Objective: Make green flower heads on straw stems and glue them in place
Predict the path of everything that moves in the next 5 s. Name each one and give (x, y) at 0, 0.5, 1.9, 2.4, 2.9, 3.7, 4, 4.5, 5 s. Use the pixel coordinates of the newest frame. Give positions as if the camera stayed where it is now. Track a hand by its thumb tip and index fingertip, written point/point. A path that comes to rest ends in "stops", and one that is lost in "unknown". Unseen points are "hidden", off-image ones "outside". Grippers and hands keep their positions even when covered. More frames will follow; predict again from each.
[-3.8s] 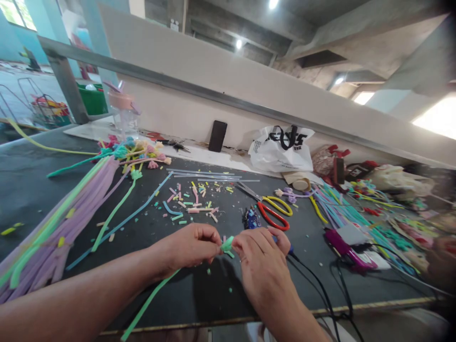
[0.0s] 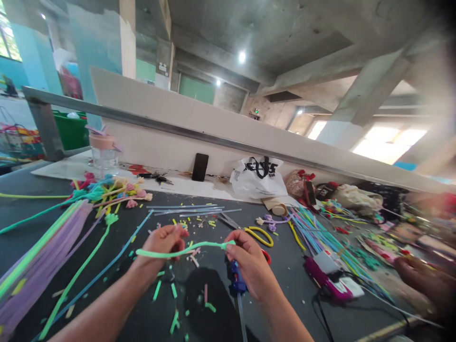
green pipe-cleaner flower with stem: (225, 246) (217, 257) (215, 265) (216, 264) (211, 250) (212, 253) (215, 258) stops
left hand: (184, 226)/(188, 238) (207, 264)/(213, 267) (214, 268)/(204, 288) (215, 266)/(209, 285) (210, 254)/(209, 270) (210, 255)/(208, 272) (214, 261)/(210, 277) (212, 259)/(210, 279) (214, 259)/(206, 278)
right hand: (228, 246)/(229, 244) (217, 262)/(215, 259) (218, 264)/(216, 264) (219, 262)/(218, 262) (229, 260)/(221, 246) (222, 263)/(219, 258) (225, 262)/(224, 272) (225, 261)/(224, 266) (225, 264)/(223, 272)

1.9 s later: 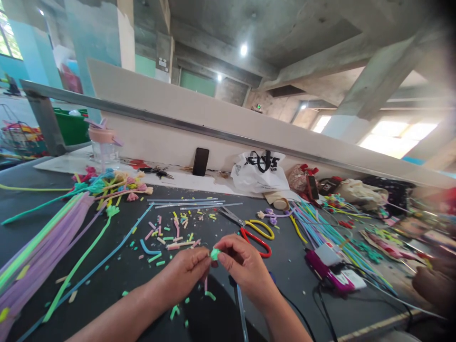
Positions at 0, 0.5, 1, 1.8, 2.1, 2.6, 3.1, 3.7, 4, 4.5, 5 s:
green pipe-cleaner flower with stem: (214, 255) (216, 254) (210, 240) (212, 243) (215, 248) (213, 247) (215, 250) (214, 246) (215, 251) stops
left hand: (213, 257)/(203, 277) (214, 255)/(208, 274) (209, 244)/(209, 259) (209, 245)/(207, 261) (213, 251)/(209, 266) (211, 248)/(209, 268) (213, 248)/(205, 267) (210, 246)/(209, 265) stops
right hand: (218, 254)/(215, 253) (218, 251)/(218, 252) (229, 250)/(221, 236) (222, 252)/(219, 248) (225, 252)/(223, 261) (224, 251)/(224, 255) (224, 254)/(223, 261) (215, 253)/(215, 257) (221, 258)/(219, 264) (219, 259)/(217, 265) (226, 251)/(222, 255)

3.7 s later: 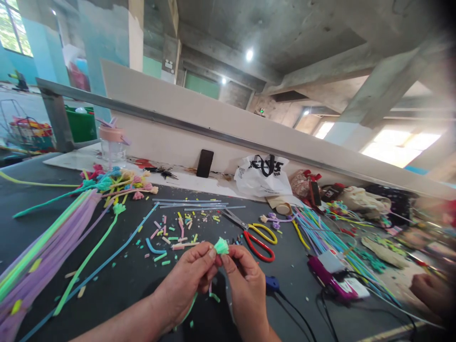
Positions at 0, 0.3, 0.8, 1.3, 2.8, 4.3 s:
left hand: (218, 248)/(216, 266) (220, 252)/(214, 272) (220, 251)/(215, 272) (217, 250)/(216, 269) (215, 252)/(212, 271) (210, 261)/(210, 276)
right hand: (222, 255)/(222, 259) (229, 260)/(226, 266) (227, 261)/(225, 266) (234, 254)/(230, 257) (233, 249)/(227, 253) (227, 259)/(224, 265)

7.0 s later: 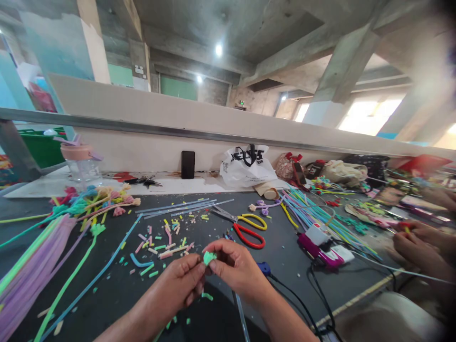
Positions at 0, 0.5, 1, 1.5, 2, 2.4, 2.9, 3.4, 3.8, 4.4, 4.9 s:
green pipe-cleaner flower with stem: (209, 258) (211, 258) (206, 251) (201, 246) (201, 246) (204, 249) (205, 249) (208, 247) (206, 253) (203, 247) (198, 241)
left hand: (212, 260)/(202, 280) (214, 263)/(206, 281) (205, 254)/(200, 271) (202, 250)/(198, 265) (203, 252)/(196, 266) (206, 253)/(201, 267) (209, 255)/(202, 271) (206, 251)/(200, 267) (204, 253)/(198, 272) (199, 248)/(198, 265) (194, 245)/(193, 260)
right hand: (211, 265)/(205, 256) (210, 265)/(206, 258) (225, 246)/(218, 246) (216, 260)/(205, 240) (217, 255)/(204, 244) (213, 254)/(210, 257) (216, 251)/(213, 254) (216, 250)/(213, 254) (215, 251)/(212, 260) (223, 248)/(212, 244) (215, 259)/(203, 243)

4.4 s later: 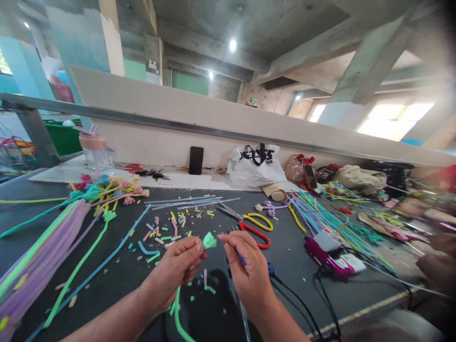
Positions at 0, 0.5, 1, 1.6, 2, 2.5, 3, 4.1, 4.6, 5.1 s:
green pipe-cleaner flower with stem: (209, 241) (205, 236) (203, 236) (209, 242) (209, 245) (209, 243) (208, 245) (208, 248) (207, 244) (199, 233)
left hand: (205, 242)/(203, 259) (200, 239)/(199, 253) (202, 240)/(197, 254) (206, 242)/(205, 259) (211, 248)/(209, 262) (208, 248)/(206, 261) (208, 248)/(207, 263) (204, 258)/(202, 267) (205, 253)/(203, 266) (202, 239)/(205, 248)
right hand: (229, 244)/(219, 239) (221, 254)/(210, 237) (221, 256)/(207, 237) (220, 245)/(216, 246) (220, 243)/(218, 248) (218, 248)/(218, 251) (217, 246)/(216, 251) (216, 252)/(216, 255) (225, 247)/(223, 244) (219, 245)/(215, 256)

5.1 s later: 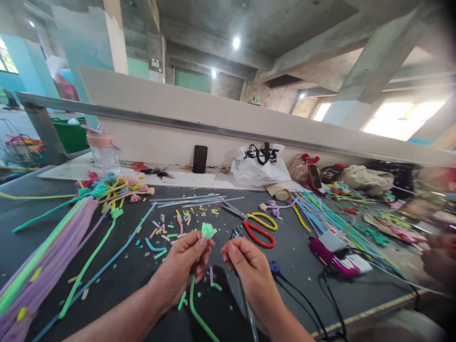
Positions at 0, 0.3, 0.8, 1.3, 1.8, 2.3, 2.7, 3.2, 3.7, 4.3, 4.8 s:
green pipe-cleaner flower with stem: (207, 232) (208, 232) (218, 239) (226, 246) (222, 249) (213, 250) (215, 248) (220, 241) (217, 245) stops
left hand: (211, 238)/(214, 246) (210, 239)/(213, 246) (216, 245)/(218, 257) (224, 263)/(225, 270) (215, 250)/(221, 239) (213, 244)/(217, 242) (210, 238)/(213, 232) (207, 239)/(212, 240) (211, 244)/(213, 247) (212, 246)/(211, 250) (212, 245)/(210, 250)
right hand: (228, 244)/(224, 254) (223, 247)/(225, 253) (219, 248)/(210, 242) (224, 255)/(221, 247) (219, 259)/(217, 260) (215, 250)/(211, 265) (214, 249)/(216, 268) (222, 246)/(222, 257) (218, 249)/(218, 263) (217, 248)/(219, 260) (214, 250)/(217, 265)

